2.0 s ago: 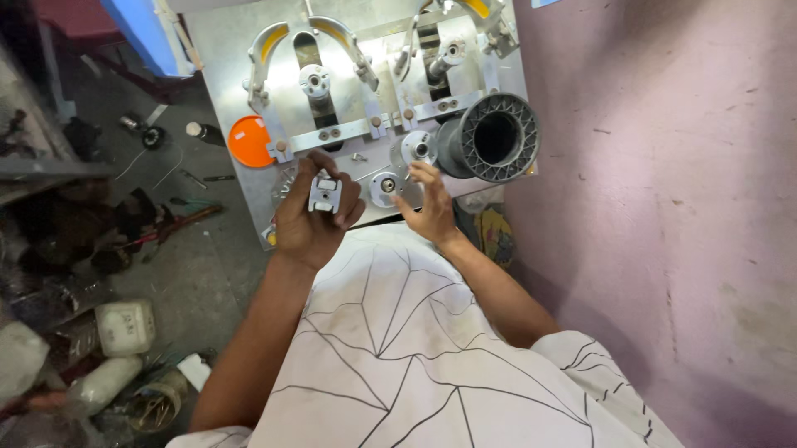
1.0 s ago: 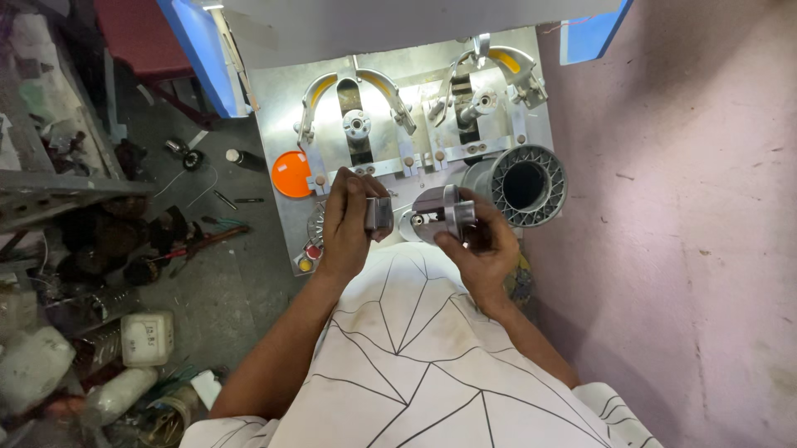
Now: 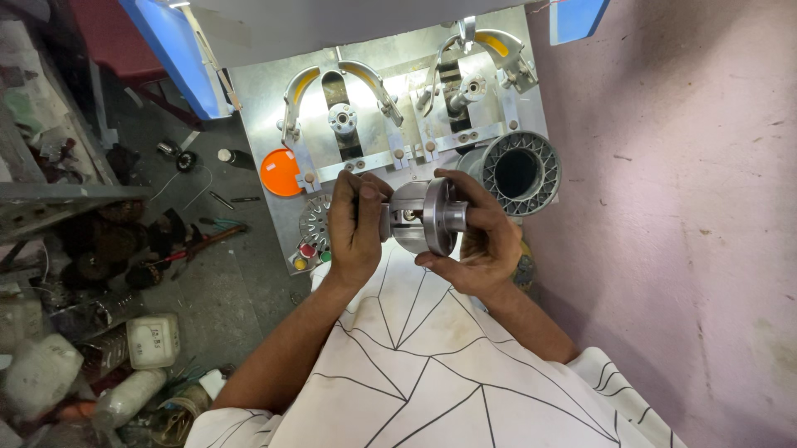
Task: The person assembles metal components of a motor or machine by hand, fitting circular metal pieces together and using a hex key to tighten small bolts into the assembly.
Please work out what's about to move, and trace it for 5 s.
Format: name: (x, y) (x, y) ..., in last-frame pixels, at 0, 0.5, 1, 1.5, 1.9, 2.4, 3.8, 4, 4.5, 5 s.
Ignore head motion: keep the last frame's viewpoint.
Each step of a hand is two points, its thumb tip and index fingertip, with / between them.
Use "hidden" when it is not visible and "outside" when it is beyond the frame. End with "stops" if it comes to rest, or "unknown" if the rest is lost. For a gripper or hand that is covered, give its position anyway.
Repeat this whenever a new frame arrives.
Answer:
small rectangular metal block: (385, 220) (375, 229) (363, 240) (362, 238) (366, 243) (363, 248) (376, 346) (383, 348) (393, 361) (391, 241)
round slotted metal die with flange and hub: (430, 217) (416, 226) (399, 241) (399, 246) (404, 250) (397, 253) (445, 387) (457, 389) (461, 397) (429, 279)
left hand: (368, 187)/(374, 199) (351, 195)/(360, 207) (329, 211)/(341, 220) (324, 210)/(339, 219) (333, 213)/(342, 225) (336, 217)/(341, 230) outside/(344, 316) outside/(360, 319) outside/(371, 338) (387, 208)/(356, 200)
right hand: (417, 267)/(458, 213) (405, 276)/(444, 222) (392, 293)/(432, 239) (387, 289)/(438, 251) (392, 298)/(445, 254) (389, 298)/(442, 258) (505, 432)/(495, 382) (522, 430)/(508, 387) (528, 435)/(515, 396) (411, 315)/(482, 270)

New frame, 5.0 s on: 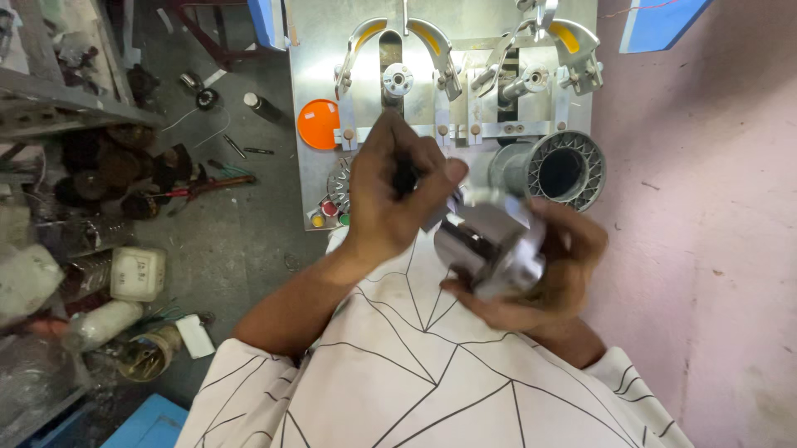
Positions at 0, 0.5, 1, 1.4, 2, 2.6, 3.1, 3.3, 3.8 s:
small rectangular metal block: (438, 209) (370, 172) (397, 134) (392, 71) (400, 84) (390, 77) stops
round slotted metal die with flange and hub: (491, 245) (513, 189) (522, 202) (525, 204) (510, 202) (446, 159) (396, 152) (392, 156) (387, 144)
thin L-shaped hex key: (474, 196) (474, 196) (474, 196) (474, 196) hidden hidden (464, 199) (473, 184) (425, 161)
left hand: (453, 170)/(419, 159) (388, 166)/(368, 166) (413, 157)/(404, 145) (404, 80)/(402, 60) (393, 94)/(413, 51) (434, 119)/(451, 141) (375, 118)/(396, 127) (372, 123)/(379, 129) (352, 117)/(366, 119)
right hand: (454, 282)/(545, 244) (501, 208)/(537, 203) (508, 221)/(548, 217) (513, 224)/(554, 222) (497, 219)/(538, 218) (431, 198)/(455, 156) (463, 204)/(468, 200) (462, 184)/(468, 182) (424, 169)/(422, 147)

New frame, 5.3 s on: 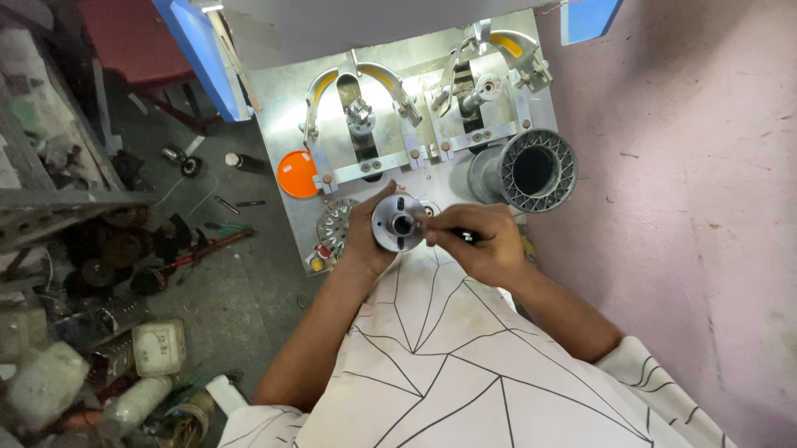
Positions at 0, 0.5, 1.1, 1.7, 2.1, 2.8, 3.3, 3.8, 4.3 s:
small rectangular metal block: (359, 112) (359, 112) (359, 112) (359, 112) (359, 112) (359, 112) (368, 110) (367, 111) (437, 167)
round slotted metal die with flange and hub: (398, 223) (405, 227) (402, 252) (393, 215) (411, 207) (433, 197) (475, 179) (475, 190) (485, 181)
thin L-shaped hex key: (433, 229) (428, 215) (443, 195) (452, 181) hidden hidden hidden hidden hidden
left hand: (388, 186)/(403, 197) (390, 185)/(403, 197) (414, 210)/(420, 223) (378, 174)/(395, 187) (384, 168)/(413, 177) (409, 162)/(419, 166) (378, 113)/(375, 98) (365, 99)/(368, 92) (428, 157)/(435, 148)
right hand: (428, 234)/(425, 225) (424, 221)/(419, 211) (459, 243)/(437, 240) (446, 184)/(453, 168) (409, 223)/(413, 191) (437, 213)/(445, 181) (503, 189)/(505, 157) (494, 205)/(500, 167) (508, 200)/(518, 158)

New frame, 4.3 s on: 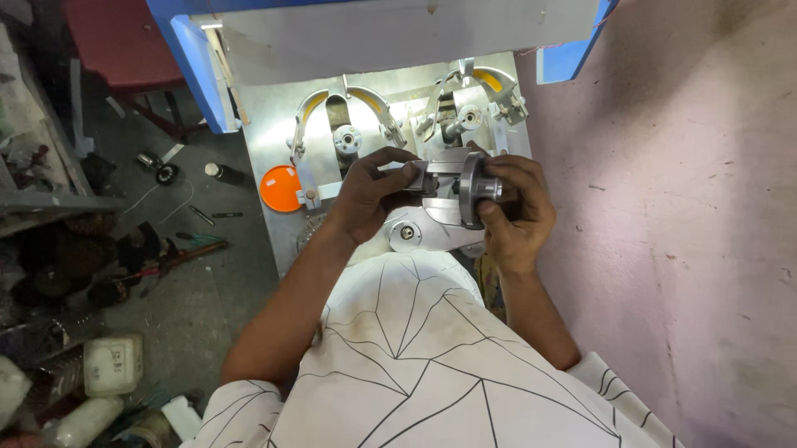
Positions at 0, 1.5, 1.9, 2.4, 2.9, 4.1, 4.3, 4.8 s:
small rectangular metal block: (418, 178) hidden (398, 210) (398, 229) (384, 236) (388, 251) stops
round slotted metal die with flange and hub: (462, 190) (387, 201) (423, 219) (439, 236) (422, 232) (441, 294) (443, 309) (465, 343)
left hand: (411, 168)/(417, 161) (361, 167)/(388, 158) (396, 201)/(399, 188) (410, 228)/(408, 194) (394, 232)/(393, 195) (409, 296)/(396, 211) (407, 296)/(386, 222) (421, 374)/(419, 266)
right hand: (483, 208)/(493, 171) (377, 238)/(397, 185) (415, 263)/(454, 213) (437, 277)/(480, 229) (420, 272)/(447, 230) (418, 322)/(445, 297) (452, 318)/(465, 290) (491, 383)/(497, 361)

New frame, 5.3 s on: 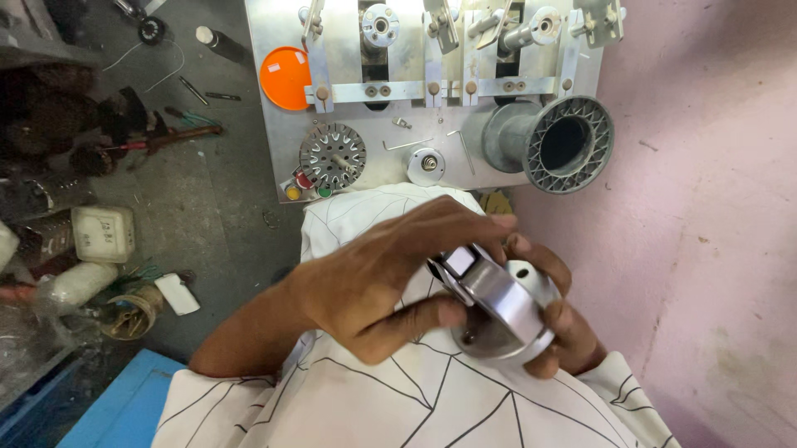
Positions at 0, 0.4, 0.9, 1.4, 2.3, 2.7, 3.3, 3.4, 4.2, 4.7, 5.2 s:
small rectangular metal block: (456, 268) (459, 245) (470, 254) (466, 264) (472, 285) (471, 281) (472, 273) (471, 272) (465, 278) (473, 300) (474, 305)
round slotted metal die with flange and hub: (504, 311) (493, 235) (500, 230) (499, 236) (512, 256) (505, 253) (498, 243) (496, 241) (500, 250) (516, 276) (518, 280)
left hand: (464, 329)/(484, 234) (489, 265)/(454, 192) (474, 273)/(481, 214) (472, 275)/(481, 220) (476, 286)/(483, 233) (469, 291)/(479, 240) (473, 288)/(477, 231) (469, 285)/(469, 228) (472, 285)/(477, 233) (487, 333)/(484, 270) (484, 338)/(481, 279)
right hand: (571, 299)/(525, 236) (521, 269)/(515, 185) (504, 263)/(505, 229) (501, 270)/(506, 234) (504, 286)/(517, 261) (517, 285)/(513, 259) (520, 271)/(511, 247) (518, 269)/(508, 249) (505, 277)/(509, 256) (512, 320)/(518, 288) (506, 331)/(520, 292)

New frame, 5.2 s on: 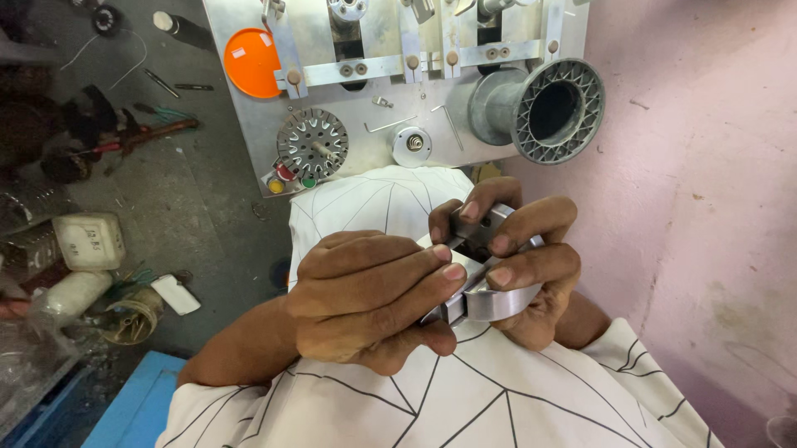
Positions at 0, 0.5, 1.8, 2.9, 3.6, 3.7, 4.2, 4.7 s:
small rectangular metal block: (448, 302) (441, 290) (426, 277) (441, 265) (412, 240) (411, 241) hidden hidden
round slotted metal die with flange and hub: (496, 268) (493, 259) (477, 251) (486, 239) (455, 222) (456, 224) (383, 174) (353, 179)
left hand: (463, 337)/(453, 275) (451, 310)/(441, 261) (448, 269)/(439, 241) (457, 276)/(453, 229) (442, 245)/(426, 203) (440, 244)/(425, 203) (363, 158)/(377, 122) (316, 125)/(353, 131)
right hand: (487, 324)/(498, 282) (478, 302)/(491, 266) (472, 301)/(477, 255) (487, 280)/(490, 236) (467, 243)/(454, 206) (468, 244)/(455, 206) (403, 226)/(408, 134) (374, 219)/(363, 159)

